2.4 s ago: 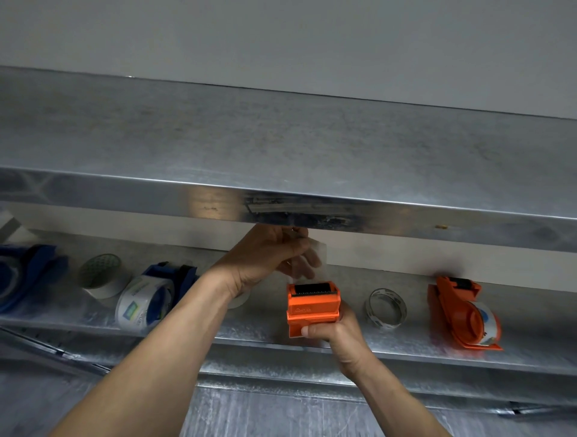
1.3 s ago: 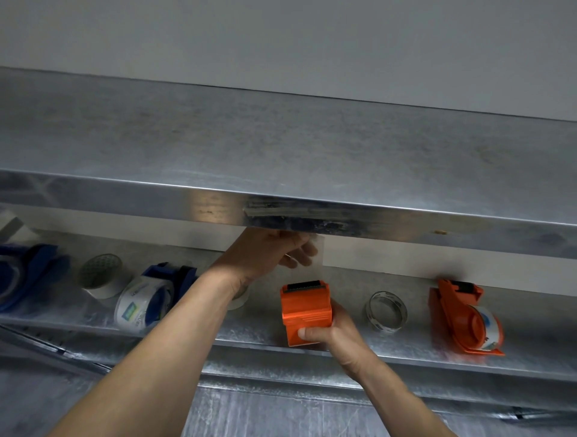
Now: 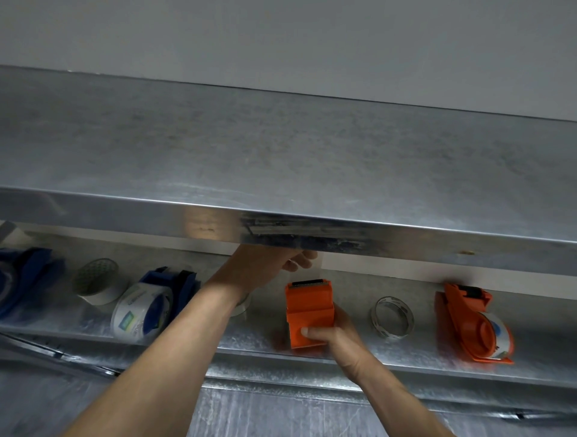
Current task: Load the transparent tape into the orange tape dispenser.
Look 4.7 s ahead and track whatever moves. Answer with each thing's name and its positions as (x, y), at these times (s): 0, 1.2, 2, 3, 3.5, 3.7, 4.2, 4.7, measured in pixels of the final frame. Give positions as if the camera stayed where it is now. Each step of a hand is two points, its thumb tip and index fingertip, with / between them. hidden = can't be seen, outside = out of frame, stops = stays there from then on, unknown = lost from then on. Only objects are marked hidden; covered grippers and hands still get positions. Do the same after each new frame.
orange tape dispenser: (309, 313) (320, 297) (324, 294) (321, 304) (315, 307) (309, 315) stops
transparent tape roll with printed core: hidden hidden (302, 308) (322, 314) (318, 316) (302, 323) (314, 323) (314, 323)
left hand: (308, 239)/(313, 245) (315, 294)/(322, 284) (297, 296)/(301, 285) (310, 285)/(305, 287) (313, 307)/(315, 297) (301, 308)/(304, 307) (315, 306)/(308, 306) (319, 306)/(311, 308)
right hand: (300, 334)/(303, 306) (327, 283)/(315, 297) (333, 275)/(314, 290) (327, 307)/(318, 300) (321, 311)/(309, 308) (317, 316)/(311, 327) (320, 313)/(314, 318) (321, 311)/(315, 317)

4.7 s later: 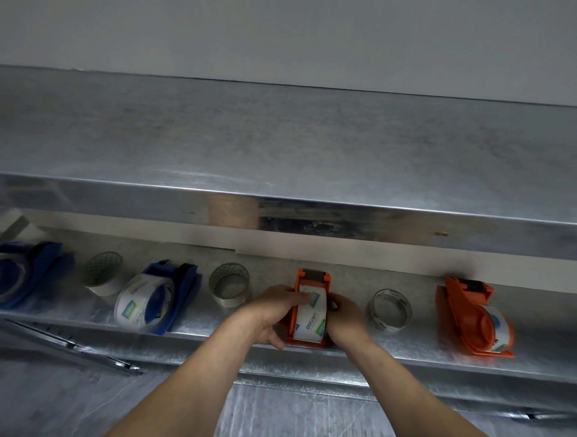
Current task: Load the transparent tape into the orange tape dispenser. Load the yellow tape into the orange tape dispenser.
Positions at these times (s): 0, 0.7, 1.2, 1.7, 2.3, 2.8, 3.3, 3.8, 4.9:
orange tape dispenser: (476, 316) (476, 316) (476, 316) (476, 316) (476, 316) (476, 316) (476, 316) (476, 316) (488, 319)
left hand: (314, 297)/(308, 299) (310, 284)/(308, 295) (297, 303)/(285, 298) (284, 332)/(279, 333) (362, 364)/(344, 349) outside/(473, 406) outside outside/(573, 426) (517, 348)/(504, 333)
right hand: (318, 302)/(312, 309) (337, 300)/(336, 286) (341, 322)/(347, 303) (335, 353)/(346, 330) (406, 387)/(407, 360) outside/(537, 413) outside outside (518, 355)/(502, 342)

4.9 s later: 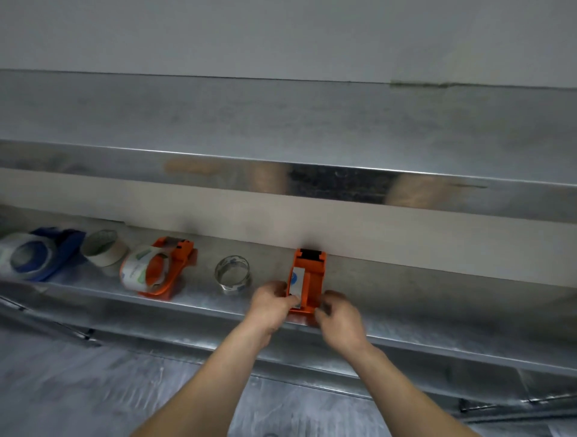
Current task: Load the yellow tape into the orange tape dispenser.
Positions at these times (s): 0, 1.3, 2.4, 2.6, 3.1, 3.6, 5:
nearly empty white tape roll: (297, 287) (345, 264) hidden hidden hidden (369, 305) (369, 305)
left hand: (297, 300)/(296, 288) (292, 235)/(293, 259) (280, 238)/(278, 258) (271, 238)/(275, 256) (257, 250)/(264, 256) (343, 338)/(351, 362) outside
right hand: (315, 311)/(311, 301) (336, 273)/(340, 286) (335, 257)/(337, 253) (340, 248)/(329, 250) (342, 266)/(331, 263) (457, 382)/(420, 392) outside

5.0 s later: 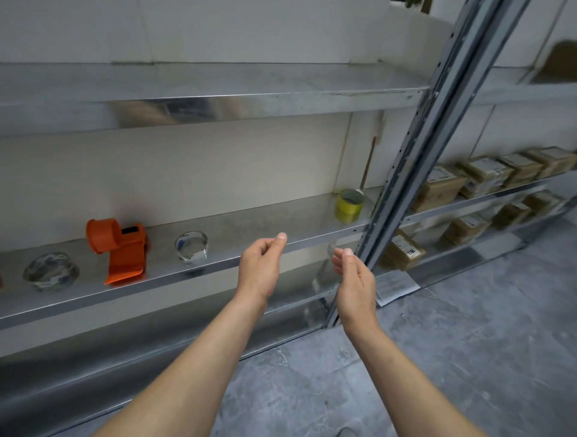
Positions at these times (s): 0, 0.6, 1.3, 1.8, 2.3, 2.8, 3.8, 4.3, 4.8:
yellow tape roll: (349, 205) (349, 205) (349, 205) (348, 203) (344, 213) (334, 188) (332, 188) (330, 193) (309, 204)
left hand: (282, 232)/(287, 248) (354, 201)/(357, 213) (337, 178)/(339, 188) (327, 169)/(327, 187) (327, 168)/(326, 186) (339, 166)/(343, 174) (343, 173)/(341, 172) (343, 178)/(342, 176) (327, 204)/(324, 189)
right hand: (346, 249)/(328, 263) (404, 205)/(390, 220) (357, 194)/(359, 185) (340, 197)/(343, 189) (341, 211)/(344, 216) (349, 172)/(341, 169) (346, 176)/(342, 168) (348, 176)/(345, 174) (328, 200)/(326, 188)

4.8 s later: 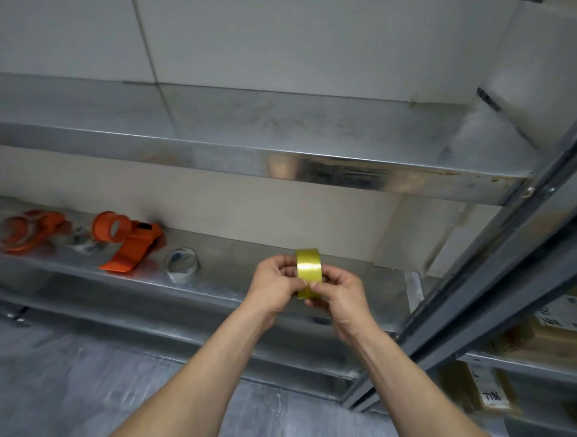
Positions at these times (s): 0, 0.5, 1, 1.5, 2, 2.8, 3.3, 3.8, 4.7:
orange tape dispenser: (130, 241) (130, 241) (130, 241) (130, 241) (130, 241) (132, 247) (132, 262) (144, 254) (150, 255)
yellow tape roll: (308, 272) (204, 285) (84, 300) (97, 249) (116, 221) (101, 239) (98, 223) (106, 237) (109, 249)
left hand: (304, 290)/(307, 269) (172, 292)/(172, 277) outside/(10, 293) outside (31, 202)/(55, 212) (86, 206)/(91, 211) (99, 213)/(115, 220) (110, 240)/(112, 236) (108, 250)/(117, 246)
right hand: (307, 287)/(305, 271) (204, 286)/(201, 290) (99, 285)/(89, 305) (106, 237)/(97, 250) (132, 213)/(116, 217) (116, 236)/(102, 234) (105, 219)/(87, 209) (110, 232)/(101, 228) (115, 240)/(112, 245)

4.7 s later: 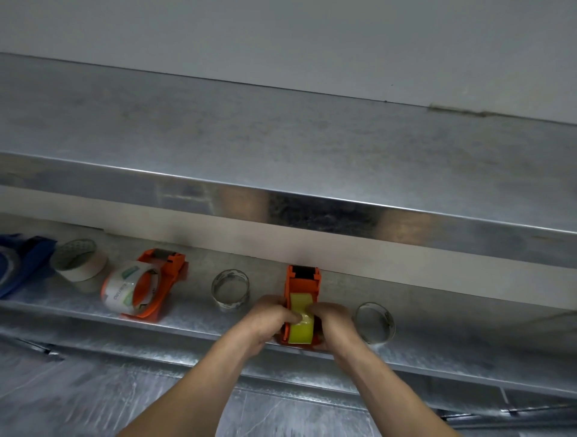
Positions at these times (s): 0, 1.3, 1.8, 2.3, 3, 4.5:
orange tape dispenser: (302, 305) (301, 303) (303, 303) (316, 286) (296, 312) (295, 305)
yellow tape roll: (301, 318) (300, 311) (297, 310) (289, 299) (289, 282) (291, 280)
left hand: (300, 319)/(303, 311) (300, 300)/(309, 304) (296, 299)/(300, 295) (276, 284)/(289, 282) (276, 257)/(286, 266) (286, 266)/(284, 274)
right hand: (307, 306)/(301, 312) (303, 282)/(299, 306) (321, 287)/(306, 302) (324, 298)/(313, 294) (276, 335)/(289, 305) (288, 330)/(292, 301)

